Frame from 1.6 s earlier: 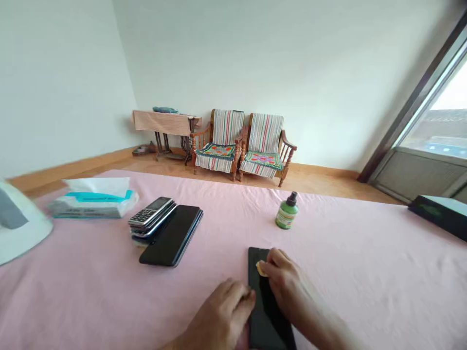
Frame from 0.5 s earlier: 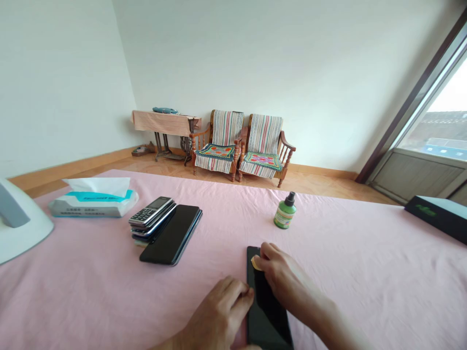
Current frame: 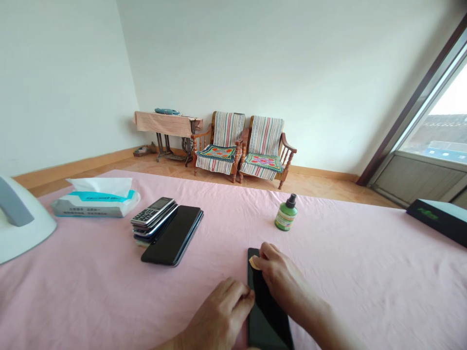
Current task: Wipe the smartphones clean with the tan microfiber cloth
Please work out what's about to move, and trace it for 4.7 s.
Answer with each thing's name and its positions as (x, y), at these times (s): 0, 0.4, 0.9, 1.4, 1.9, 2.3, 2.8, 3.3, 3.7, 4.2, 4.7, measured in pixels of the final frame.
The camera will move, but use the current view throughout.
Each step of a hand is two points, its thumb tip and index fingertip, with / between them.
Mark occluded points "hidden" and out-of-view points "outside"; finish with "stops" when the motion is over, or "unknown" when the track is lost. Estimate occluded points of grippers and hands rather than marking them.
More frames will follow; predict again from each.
tan microfiber cloth: (254, 262) (252, 261) (259, 255) (264, 254) (254, 255) (252, 254) (261, 254) (261, 254) (261, 255) (274, 252) (275, 286)
left hand: outside/(262, 298) outside/(260, 298) outside/(260, 296) outside/(261, 299) outside/(259, 299) outside/(260, 300) outside/(260, 300) outside/(258, 300) outside/(258, 301) outside/(252, 298) outside/(252, 297)
right hand: (266, 265)/(257, 275) (266, 265)/(256, 275) (271, 260)/(263, 268) (272, 261)/(263, 268) (270, 262)/(259, 268) (268, 261)/(258, 268) (270, 260)/(261, 266) (274, 262)/(263, 268) (273, 261)/(266, 271) (278, 252)/(267, 249) (284, 278)/(273, 286)

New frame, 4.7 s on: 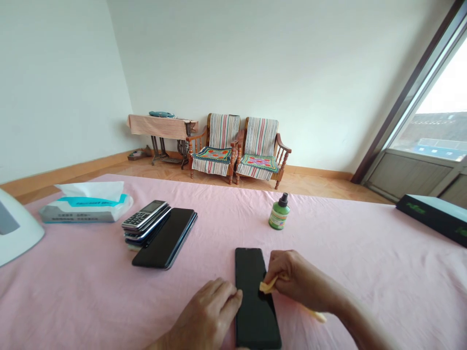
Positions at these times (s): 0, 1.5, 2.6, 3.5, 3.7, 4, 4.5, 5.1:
tan microfiber cloth: (268, 286) (258, 273) (245, 300) (238, 262) (238, 268) (236, 258) (237, 260) (249, 248)
left hand: outside/(245, 297) outside/(247, 299) outside/(242, 278) (242, 342)/(241, 308) (241, 339)/(243, 312) (241, 339)/(242, 308) (242, 340)/(242, 309) (242, 341)/(243, 302)
right hand: (277, 277)/(265, 285) (272, 280)/(265, 293) (259, 298)/(249, 309) (247, 262)/(237, 270) (247, 265)/(237, 273) (245, 257)/(235, 264) (246, 256)/(235, 263) (260, 249)/(250, 255)

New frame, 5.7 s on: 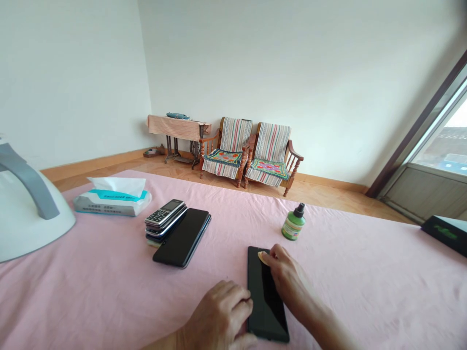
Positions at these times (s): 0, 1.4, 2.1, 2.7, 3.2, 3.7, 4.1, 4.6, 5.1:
tan microfiber cloth: (263, 258) (252, 254) (257, 251) (262, 253) (259, 253) (268, 253) (256, 256) (258, 256) (267, 249)
right hand: (273, 262)/(263, 268) (263, 258)/(255, 265) (264, 257)/(255, 263) (268, 258)/(260, 267) (270, 258)/(263, 266) (273, 259)/(266, 267) (264, 257)/(260, 267) (268, 259)/(256, 263) (276, 252)/(263, 243)

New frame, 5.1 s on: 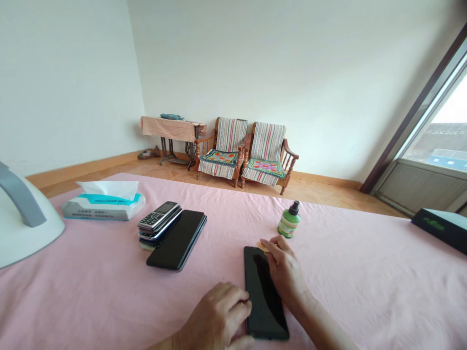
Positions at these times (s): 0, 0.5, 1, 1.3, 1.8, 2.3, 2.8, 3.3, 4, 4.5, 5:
tan microfiber cloth: (263, 248) (261, 253) (252, 261) (270, 253) (283, 274) (278, 287) (265, 305) (262, 300) (253, 299) (248, 298) (260, 279)
left hand: outside/(255, 311) outside/(257, 312) outside/(258, 314) outside/(257, 312) (252, 347)/(258, 311) (256, 328)/(256, 300) (247, 280)/(242, 286) (237, 268)/(230, 280) (245, 284)/(246, 275) (245, 281)/(241, 283) (242, 293)/(246, 301)
right hand: (272, 250)/(259, 242) (267, 258)/(261, 270) (263, 257)/(254, 268) (273, 249)/(262, 249) (271, 242)/(266, 250) (263, 247)/(263, 266) (251, 263)/(248, 282) (251, 258)/(252, 276) (263, 250)/(256, 261) (256, 283)/(247, 260) (264, 257)/(262, 262)

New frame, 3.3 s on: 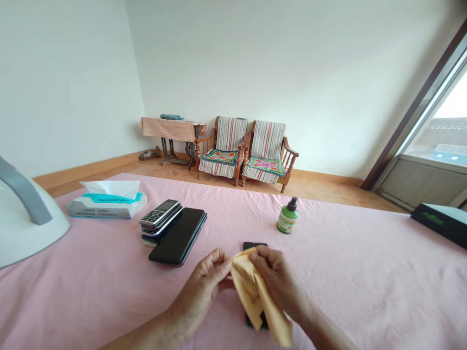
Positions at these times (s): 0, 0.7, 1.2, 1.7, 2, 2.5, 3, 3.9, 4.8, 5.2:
tan microfiber cloth: (258, 291) (250, 290) (245, 290) (256, 271) (255, 282) (247, 273) (250, 281) (234, 266) (239, 262) (247, 258)
left hand: (235, 261)/(228, 273) (242, 276)/(244, 269) (242, 273)/(239, 276) (239, 284)/(242, 292) (249, 284)/(248, 281) (237, 266)/(226, 277) (238, 265)/(238, 258) (222, 246)/(237, 246) unknown
right hand: (249, 252)/(250, 269) (260, 244)/(253, 255) (252, 275)/(245, 254) (261, 251)/(259, 255) (255, 263)/(252, 264) (256, 260)/(255, 245) (263, 245)/(262, 257) (259, 249)/(262, 228) (256, 255)/(256, 234) (263, 250)/(259, 255)

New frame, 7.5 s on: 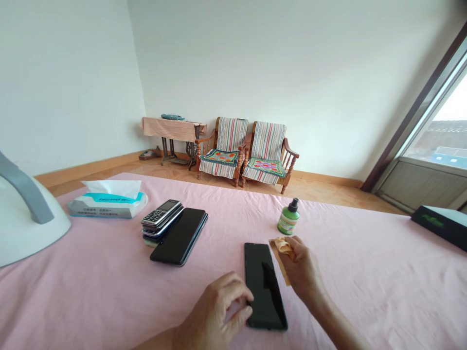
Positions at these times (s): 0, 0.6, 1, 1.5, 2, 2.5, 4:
tan microfiber cloth: (282, 253) (273, 254) (266, 257) (261, 269) (262, 284) (258, 278) (278, 272)
left hand: (250, 309)/(254, 307) (247, 338)/(256, 319) (251, 332)/(250, 317) unknown
right hand: (275, 246)/(274, 252) (272, 257)/(272, 266) (272, 261)/(268, 269) (266, 262)/(260, 270) (267, 281)/(250, 278) (263, 273)/(248, 273) (286, 278)/(276, 283)

